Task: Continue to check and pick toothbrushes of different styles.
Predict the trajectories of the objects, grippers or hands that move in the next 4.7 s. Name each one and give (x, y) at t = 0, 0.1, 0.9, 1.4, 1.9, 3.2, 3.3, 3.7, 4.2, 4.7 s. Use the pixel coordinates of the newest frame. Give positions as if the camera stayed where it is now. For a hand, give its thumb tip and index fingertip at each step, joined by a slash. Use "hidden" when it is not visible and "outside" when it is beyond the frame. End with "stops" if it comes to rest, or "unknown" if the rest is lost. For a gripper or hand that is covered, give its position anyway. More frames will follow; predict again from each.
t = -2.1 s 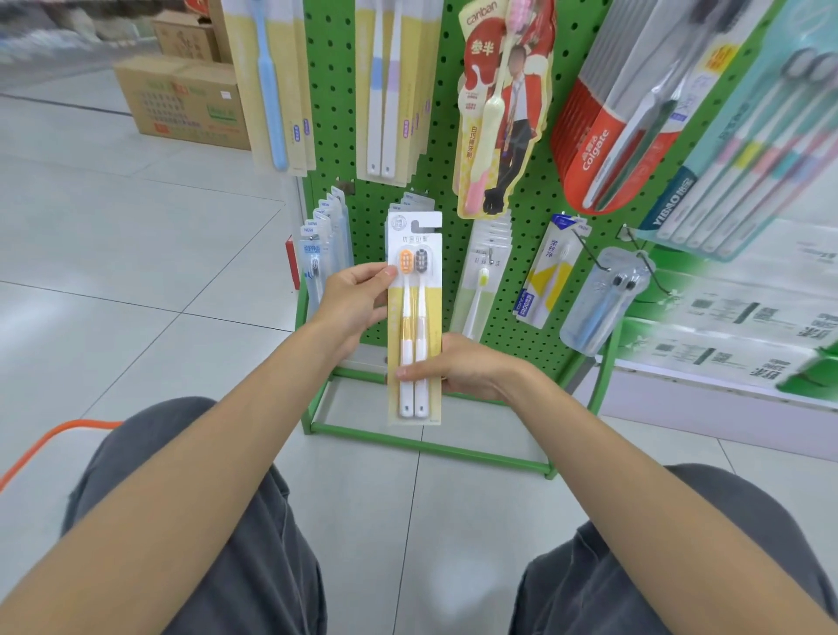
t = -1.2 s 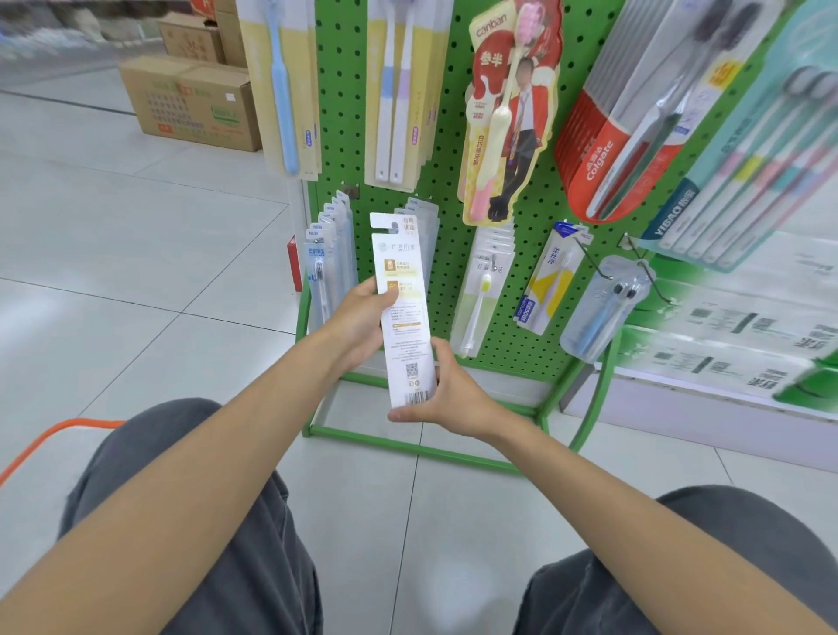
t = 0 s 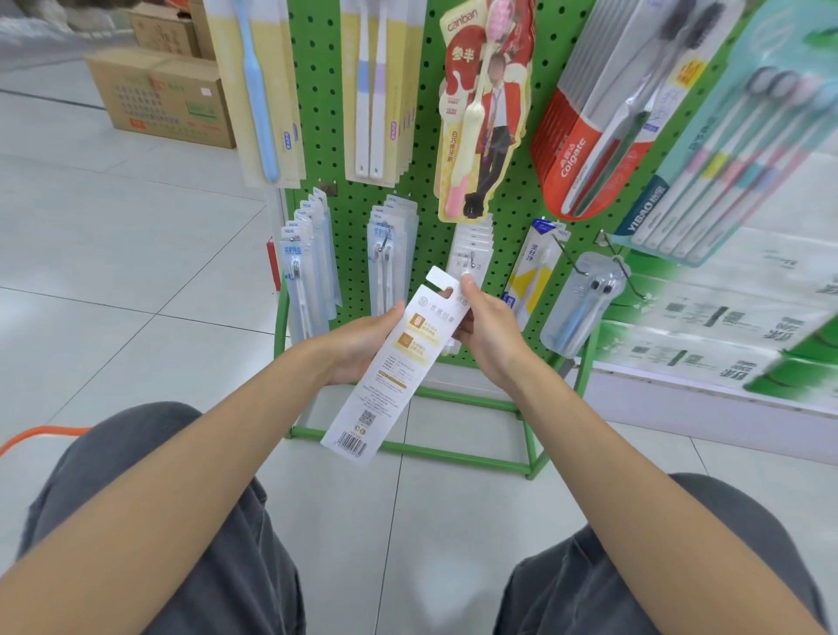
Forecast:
orange and black toothbrush twin pack: (397, 367) (398, 361) (408, 358) (359, 265) (287, 110) (340, 27) (339, 28) (389, 20) hidden hidden
left hand: (410, 308)/(434, 336) (414, 309)/(436, 330) (436, 325)/(421, 302) (356, 174)/(368, 172) outside outside outside outside outside outside
right hand: (462, 281)/(436, 299) (465, 283)/(440, 299) (428, 288)/(413, 287) (396, 177)/(386, 163) outside outside outside outside outside outside

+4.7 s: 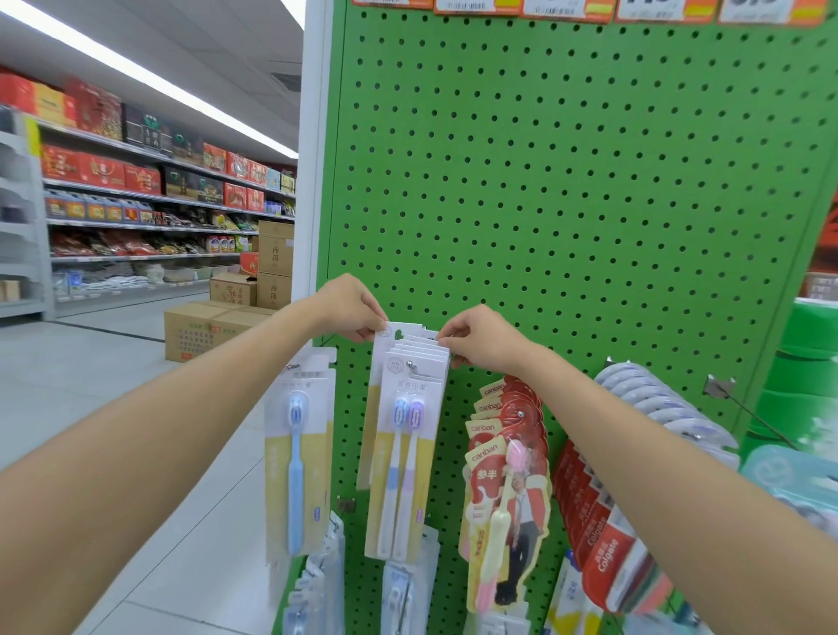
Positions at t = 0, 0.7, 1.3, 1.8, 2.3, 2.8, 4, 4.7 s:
blue and purple toothbrush twin pack: (375, 406) (358, 435) outside outside outside outside outside outside
left hand: (383, 328)/(384, 330) (365, 332)/(347, 342) (382, 534)/(379, 538) outside outside outside outside outside
right hand: (441, 341)/(438, 350) (442, 320)/(420, 315) (421, 558)/(436, 495) outside outside outside outside outside

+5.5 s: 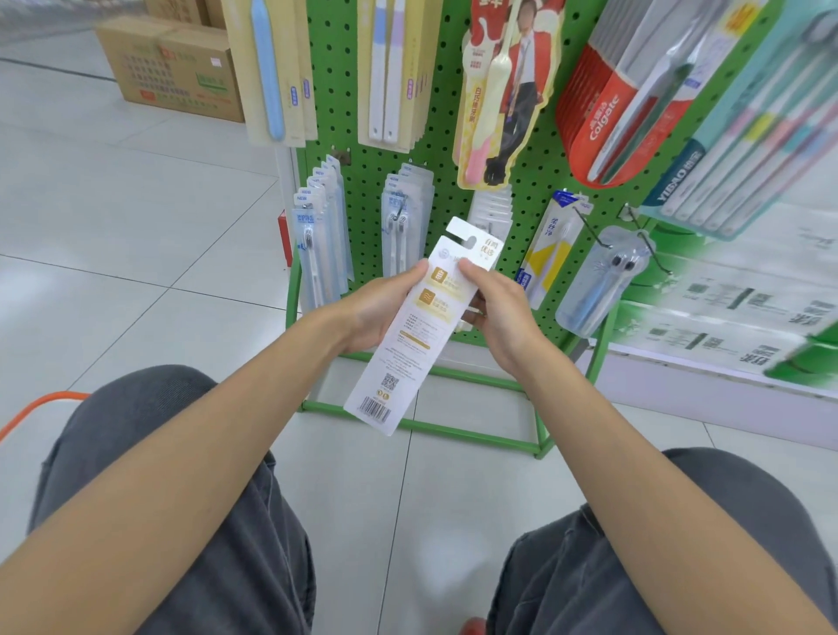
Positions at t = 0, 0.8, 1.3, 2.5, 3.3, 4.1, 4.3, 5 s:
blue and purple toothbrush twin pack: (423, 327) (409, 337) (441, 314) (302, 121) outside outside outside hidden
left hand: (432, 267)/(460, 295) (435, 307)/(441, 325) (426, 317)/(456, 277) outside outside outside outside outside
right hand: (460, 266)/(446, 272) (493, 255)/(461, 278) (467, 263)/(448, 280) outside outside outside outside outside

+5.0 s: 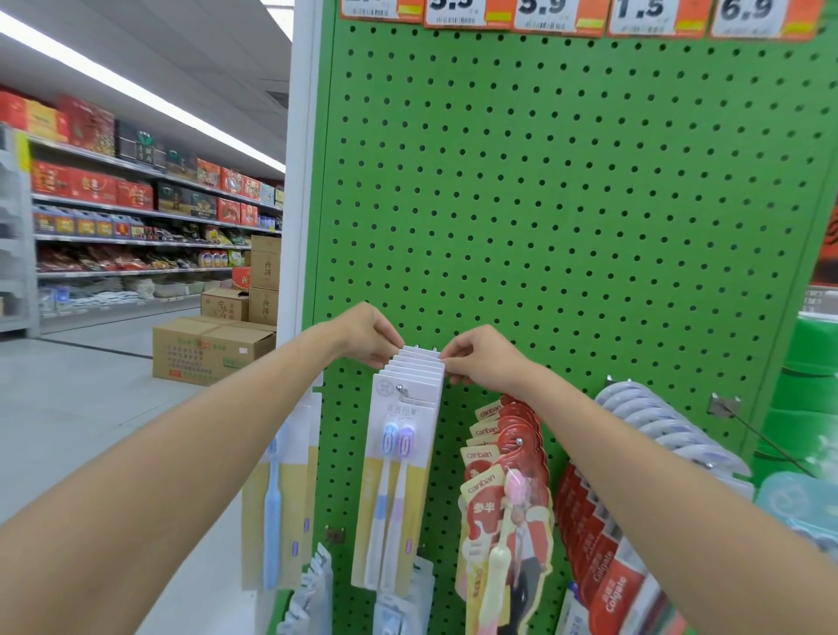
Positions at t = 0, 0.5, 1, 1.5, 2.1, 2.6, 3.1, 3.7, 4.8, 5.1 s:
blue and purple toothbrush twin pack: hidden (412, 410) (338, 433) (348, 460) outside outside outside outside outside outside
left hand: (393, 356)/(400, 353) (401, 345)/(404, 343) (351, 344)/(354, 348) (353, 344)/(355, 351) (323, 523)/(344, 536) outside outside outside outside outside
right hand: (440, 365)/(439, 369) (440, 367)/(440, 372) (449, 351)/(438, 347) (418, 352)/(411, 340) (394, 558)/(381, 539) outside outside outside outside outside

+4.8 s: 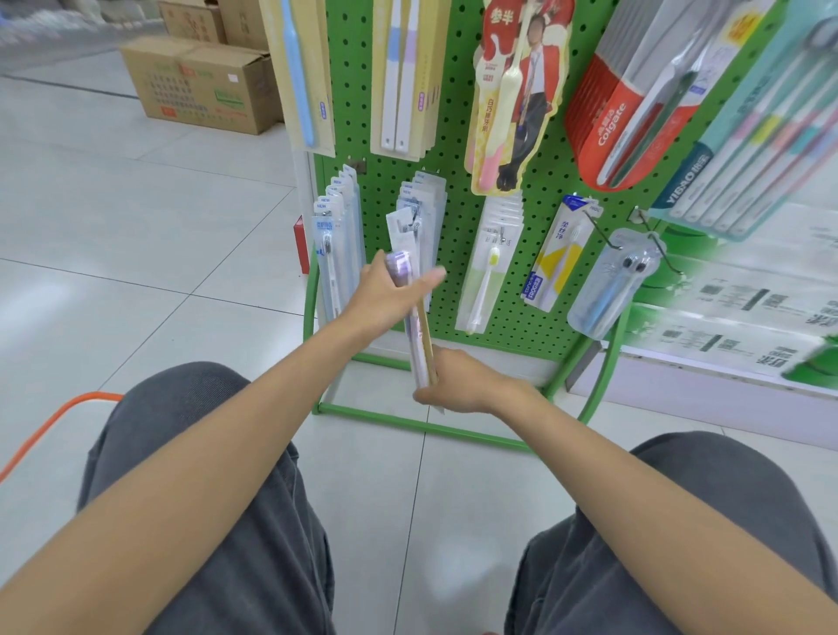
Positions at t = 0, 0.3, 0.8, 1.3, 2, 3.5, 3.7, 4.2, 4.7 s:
blue and purple toothbrush twin pack: (415, 312) (410, 305) (406, 310) (412, 346) (414, 347) (334, 155) (329, 86) outside outside
left hand: (438, 261)/(413, 278) (410, 261)/(418, 263) (394, 251)/(417, 263) (427, 270)/(449, 304) (452, 317)/(441, 302) (322, 13)/(340, 23) outside outside outside
right hand: (418, 396)/(420, 375) (390, 402)/(409, 346) (403, 382)/(406, 322) (466, 272)/(455, 278) (455, 281)/(466, 262) outside outside outside outside

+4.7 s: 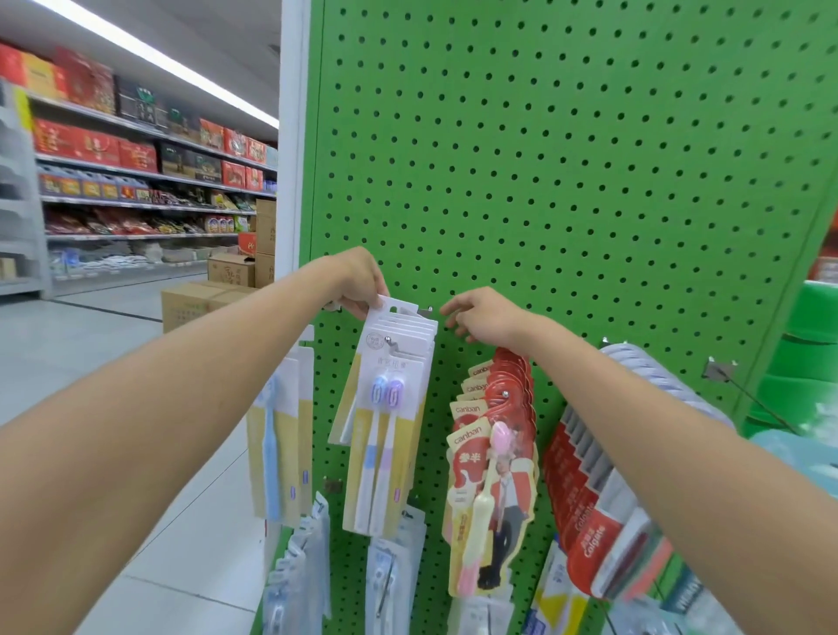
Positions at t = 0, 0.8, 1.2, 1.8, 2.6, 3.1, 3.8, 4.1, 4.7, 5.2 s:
blue and purple toothbrush twin pack: (359, 373) (361, 371) (388, 373) (404, 383) hidden hidden hidden hidden hidden hidden
red and yellow Canban toothbrush pack: (492, 498) (492, 498) (492, 498) (492, 498) (492, 498) (500, 491) (502, 579) outside outside outside
left hand: (378, 306)/(380, 307) (374, 301)/(379, 302) (378, 306)/(384, 306) (397, 296)/(408, 304) (421, 321)/(439, 324) (470, 437)/(458, 428) (485, 517)/(483, 506) outside outside outside
right hand: (472, 321)/(443, 315) (432, 322)/(413, 325) (426, 308)/(419, 310) (435, 323)/(432, 326) (529, 351)/(500, 334) (526, 391)/(520, 371) (540, 485)/(537, 480) (500, 628)/(487, 617) outside outside

